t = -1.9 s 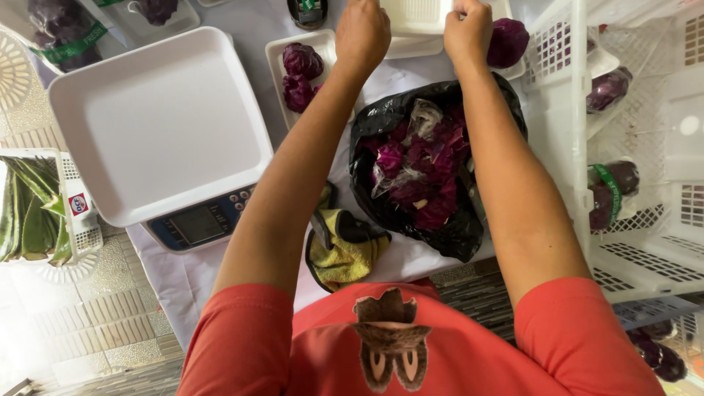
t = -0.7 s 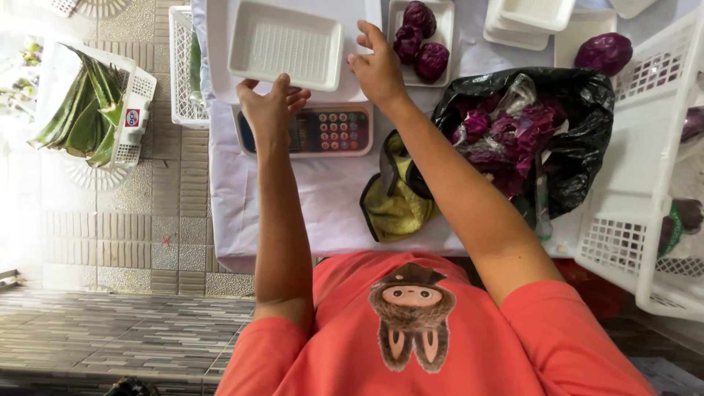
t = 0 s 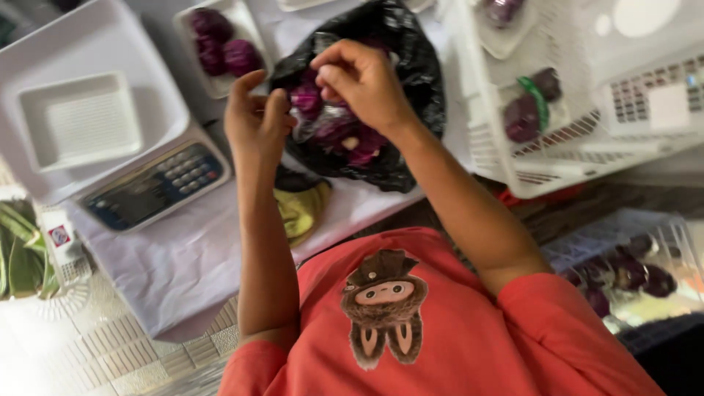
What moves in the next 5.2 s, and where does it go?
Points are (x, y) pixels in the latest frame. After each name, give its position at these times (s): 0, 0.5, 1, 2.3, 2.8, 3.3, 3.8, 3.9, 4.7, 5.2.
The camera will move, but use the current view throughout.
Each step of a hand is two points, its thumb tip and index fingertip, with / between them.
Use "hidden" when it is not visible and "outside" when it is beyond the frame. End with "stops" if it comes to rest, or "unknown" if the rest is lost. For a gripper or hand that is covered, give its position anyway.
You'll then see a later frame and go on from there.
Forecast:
small red cabbage: (502, 11) (502, 11) (523, 18) (436, 78) (462, 49) (446, 25) (453, 28) (448, 22) (411, 67) (407, 71)
smooth white foam tray: (503, 31) (503, 31) (506, 36) (409, 77) (434, 57) (422, 49) (423, 51) (420, 44) (390, 62) (382, 76)
clear plastic wrap: (502, 15) (502, 15) (518, 22) (428, 73) (451, 51) (432, 38) (436, 45) (432, 43) (394, 69) (422, 60)
left hand: (278, 95)/(265, 77) (547, 73)/(554, 57) (547, 66)/(551, 64) (414, 116)/(397, 63) (415, 98)/(412, 91) (443, 96)/(426, 69) (421, 87)/(417, 92) (412, 73)/(410, 82) (369, 61)/(371, 57) (451, 96)/(454, 92)
right hand: (325, 69)/(317, 67) (576, 29)/(570, 25) (501, 32)/(552, 5) (455, 14)/(429, 39) (484, 0)/(438, 32) (468, 27)/(410, 39) (462, 39)/(418, 34) (459, 34)/(427, 24) (397, 95)/(414, 33) (427, 44)/(406, 57)

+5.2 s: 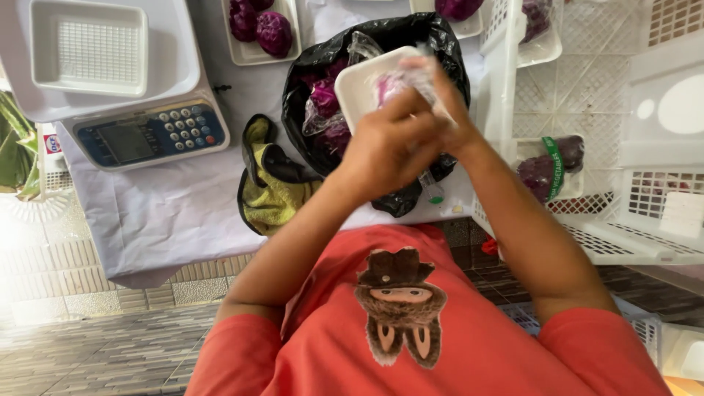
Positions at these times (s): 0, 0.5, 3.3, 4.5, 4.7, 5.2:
small red cabbage: (403, 90) (413, 82) (419, 77) (412, 82) (412, 82) (397, 91)
smooth white foam tray: (376, 90) (383, 82) outside outside outside hidden
clear plastic wrap: (416, 84) (418, 98) (398, 86) (408, 109) (404, 114) (396, 112)
left hand: (435, 132)/(438, 129) (349, 110)/(310, 70) unknown
right hand: (424, 68)/(402, 75) (405, 109)/(421, 49) (401, 95)/(429, 45) (437, 62)/(413, 69) (442, 60)/(416, 63) (420, 65)/(396, 80)

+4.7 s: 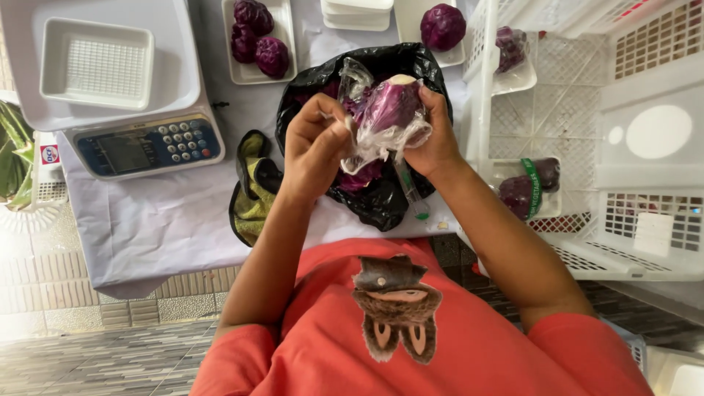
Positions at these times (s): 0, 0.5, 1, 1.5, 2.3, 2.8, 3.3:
small red cabbage: (394, 106) (380, 113) (367, 134) (344, 117) (367, 138) (358, 126) (376, 112)
clear plastic wrap: (385, 134) (378, 132) (378, 144) (362, 130) (384, 124) (373, 106) (358, 95)
left hand: (348, 128)/(350, 123) (355, 106)/(361, 110) (348, 98)/(354, 101) (352, 106)/(343, 90) (354, 135)/(373, 107) (329, 115)/(364, 98) (344, 101)/(355, 91)
right hand: (420, 86)/(398, 88) (401, 90)/(380, 103) (390, 117)/(367, 121) (374, 126)/(384, 93) (398, 103)/(406, 112) (397, 100)/(393, 97) (359, 141)/(385, 83)

